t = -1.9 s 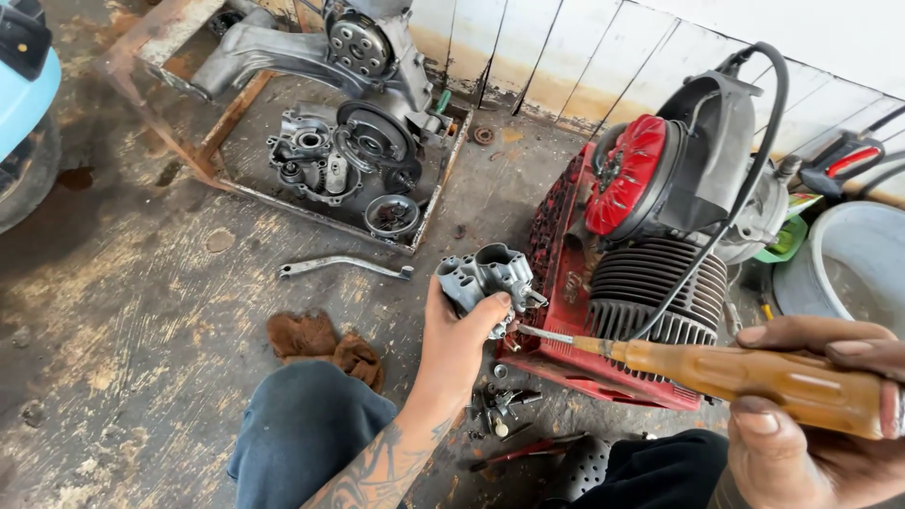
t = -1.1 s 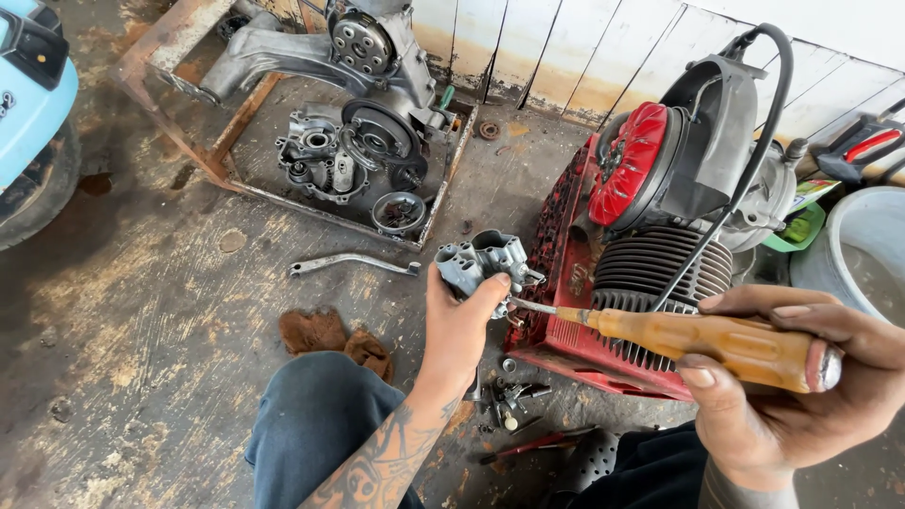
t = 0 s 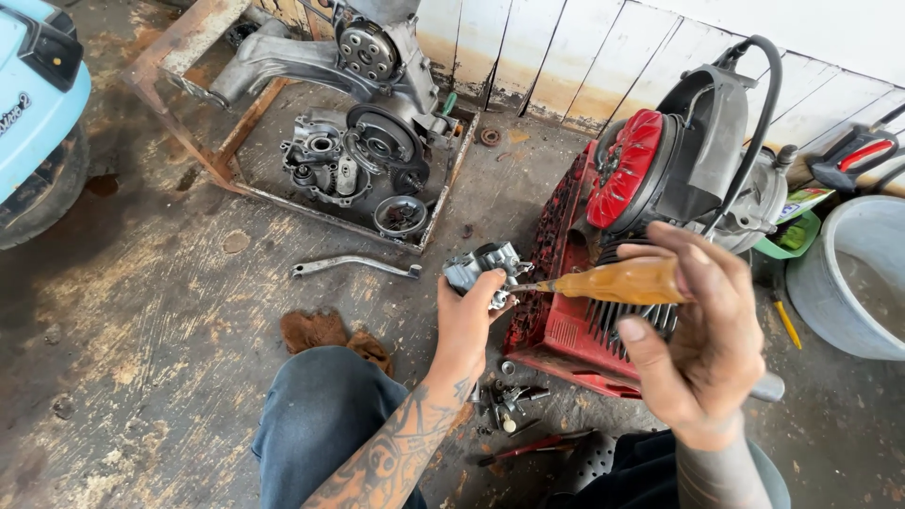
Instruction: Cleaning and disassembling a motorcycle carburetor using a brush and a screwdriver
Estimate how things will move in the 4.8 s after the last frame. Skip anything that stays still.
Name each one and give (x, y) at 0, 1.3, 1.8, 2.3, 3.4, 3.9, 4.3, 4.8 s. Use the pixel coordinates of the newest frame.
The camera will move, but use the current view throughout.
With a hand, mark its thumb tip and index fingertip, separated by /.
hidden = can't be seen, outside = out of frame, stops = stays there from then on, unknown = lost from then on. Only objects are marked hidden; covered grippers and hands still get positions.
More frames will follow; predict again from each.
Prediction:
grey metal carburetor: (485, 270) (497, 276) (498, 277) (506, 269) (478, 241) (476, 243) (484, 250) (489, 253)
yellow-handled screwdriver: (615, 283) (601, 274) (603, 281) (596, 253) (556, 260) (558, 265) (593, 265) (574, 276)
left hand: (495, 275)/(481, 269) (500, 282)/(491, 277) (503, 281)/(496, 277) (514, 271)/(500, 266) (494, 243)/(470, 245) (490, 243)/(466, 245) (498, 248)/(475, 252) (503, 248)/(479, 255)
right hand: (629, 318)/(688, 249) (629, 299)/(641, 245) (607, 296)/(655, 255) (594, 257)/(640, 222) (566, 270)/(584, 234) (579, 283)/(584, 245) (618, 280)/(641, 252) (593, 306)/(623, 256)

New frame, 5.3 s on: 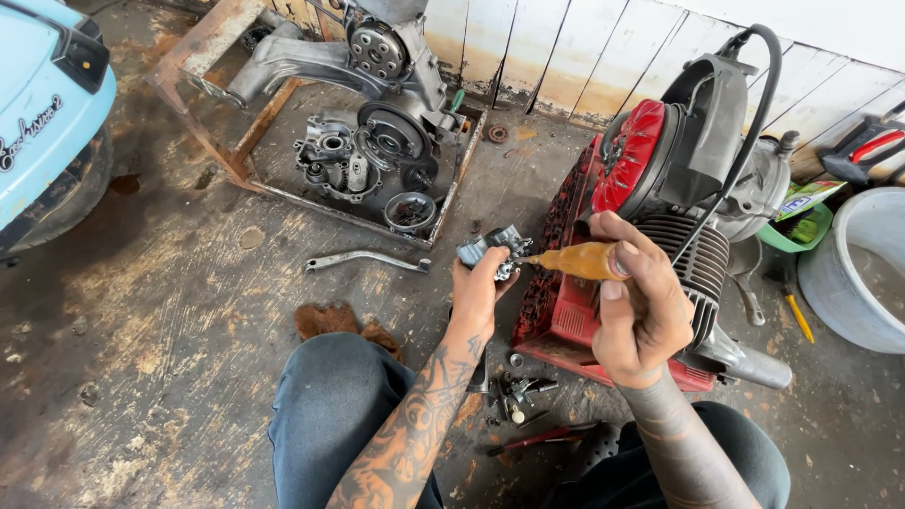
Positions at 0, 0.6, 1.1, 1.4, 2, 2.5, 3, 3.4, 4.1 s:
yellow-handled screwdriver: (577, 260) (584, 263) (587, 257) (585, 263) (588, 258) (591, 259) (576, 271) (599, 378) (577, 349)
left hand: (510, 246)/(486, 252) (512, 248)/(488, 254) (516, 249)/(490, 256) (516, 249)/(491, 256) (518, 249)/(493, 256) (519, 252)/(495, 257) (520, 253)/(496, 250) (523, 264)/(482, 232) (526, 264)/(476, 221)
right hand: (599, 280)/(613, 243) (605, 275)/(638, 244) (613, 268)/(627, 240) (603, 272)/(631, 239) (630, 273)/(630, 235) (605, 276)/(627, 229) (608, 250)/(588, 223) (529, 274)/(531, 287) (532, 284)/(534, 288)

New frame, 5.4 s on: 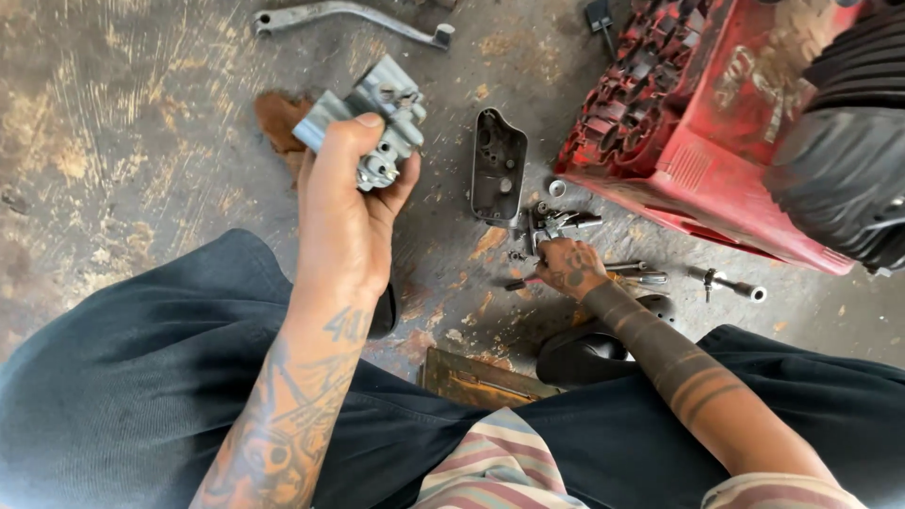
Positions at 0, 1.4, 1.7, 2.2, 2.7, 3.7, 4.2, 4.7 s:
grey metal carburetor: (368, 123) (567, 144) (654, 187) (794, 338) (711, 429) (676, 423) (639, 302) (645, 291)
yellow-handled screwdriver: hidden (682, 272) (717, 281) outside outside outside outside outside
left hand: (379, 110)/(365, 112) (606, 164)/(548, 98) (620, 216)/(627, 107) (725, 389)/(686, 298) (675, 437)/(695, 304) (684, 446)/(685, 271) (708, 376)/(659, 238) (714, 363)/(661, 232)
right hand: (539, 265)/(545, 261) (537, 292)/(707, 98) (566, 297)/(771, 70) (723, 421)/(857, 215) outside/(743, 444) outside/(703, 424) unknown

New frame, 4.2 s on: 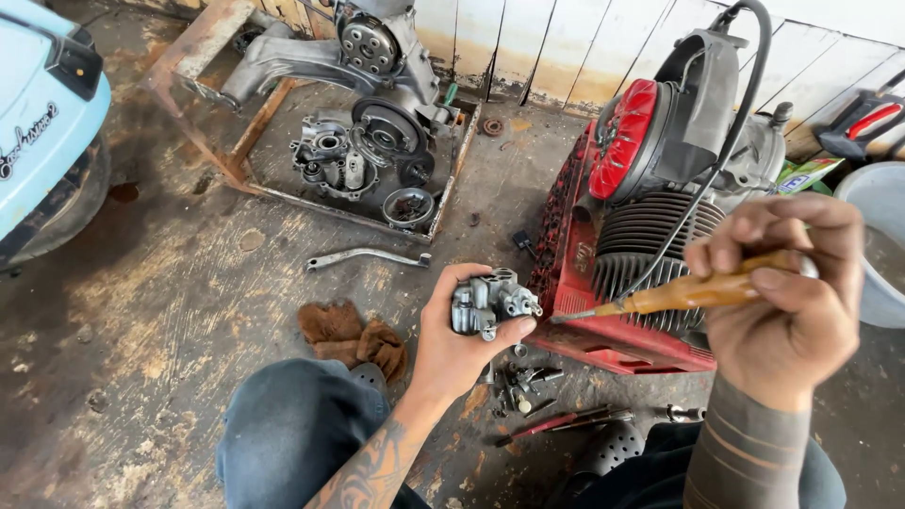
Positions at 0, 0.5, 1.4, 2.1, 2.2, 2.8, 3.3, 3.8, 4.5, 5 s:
grey metal carburetor: (492, 303) (498, 303) (502, 301) (502, 298) (502, 297) (491, 295) (493, 297) (476, 283) (457, 275) (463, 277)
yellow-handled screwdriver: (686, 293) (755, 335) (676, 329) (672, 325) (664, 323) (609, 329) (621, 328) (562, 266) (536, 269) (547, 263)
left hand: (529, 332)/(491, 277) (533, 330)/(497, 279) (538, 325)/(501, 281) (537, 321)/(499, 280) (534, 319)/(497, 279) (526, 315)/(486, 277) (523, 318)/(489, 282) (506, 296)/(473, 277) (488, 278)/(456, 267) (495, 278)/(463, 268)
right hand: (765, 276)/(786, 211) outside/(894, 308) (806, 327)/(843, 329) (786, 314)/(819, 318) (775, 319)/(794, 315) (796, 395)/(721, 390) (688, 345)/(732, 320) (549, 265)/(607, 242) (531, 279)/(552, 250) (532, 267)/(579, 233)

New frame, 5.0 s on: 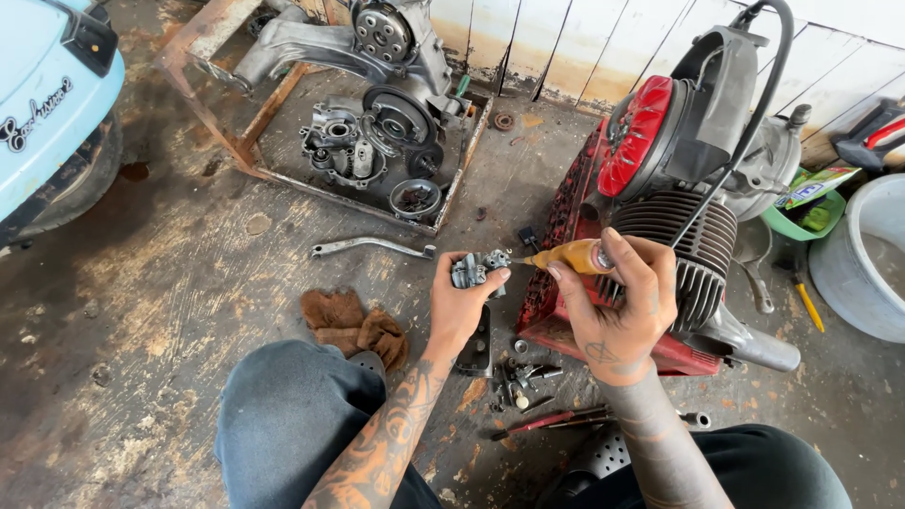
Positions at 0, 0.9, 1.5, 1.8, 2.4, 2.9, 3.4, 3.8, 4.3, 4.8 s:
left hand: (512, 272)/(479, 260) (517, 276)/(484, 261) (512, 284)/(480, 266) (506, 289)/(478, 267) (506, 291)/(476, 269) (501, 286)/(472, 269) (499, 282)/(471, 270) (499, 282)/(472, 268) (503, 288)/(475, 273) (507, 290)/(478, 274)
right hand: (554, 261)/(607, 229) (538, 274)/(601, 236) (572, 258)/(605, 205) (566, 260)/(619, 234) (555, 268)/(600, 228) (577, 267)/(609, 230) (581, 277)/(610, 244) (590, 274)/(619, 227) (592, 272)/(613, 233) (571, 274)/(612, 234)

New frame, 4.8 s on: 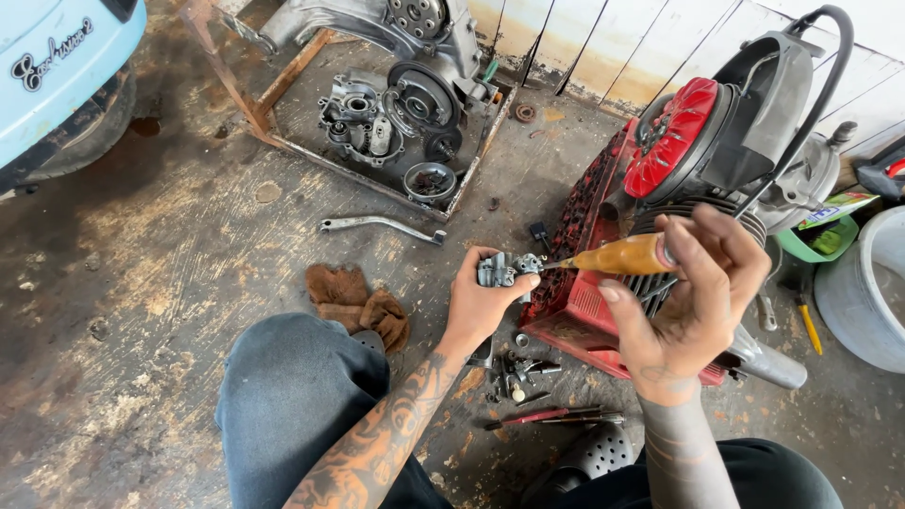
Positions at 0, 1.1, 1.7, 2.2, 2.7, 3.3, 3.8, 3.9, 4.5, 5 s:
right hand: (623, 273)/(674, 235) (662, 272)/(692, 229) (671, 262)/(702, 229) (668, 274)/(689, 230) (652, 269)/(699, 235) (649, 279)/(679, 236) (643, 267)/(684, 240) (674, 262)/(700, 228) (649, 269)/(687, 224) (665, 262)/(703, 228)

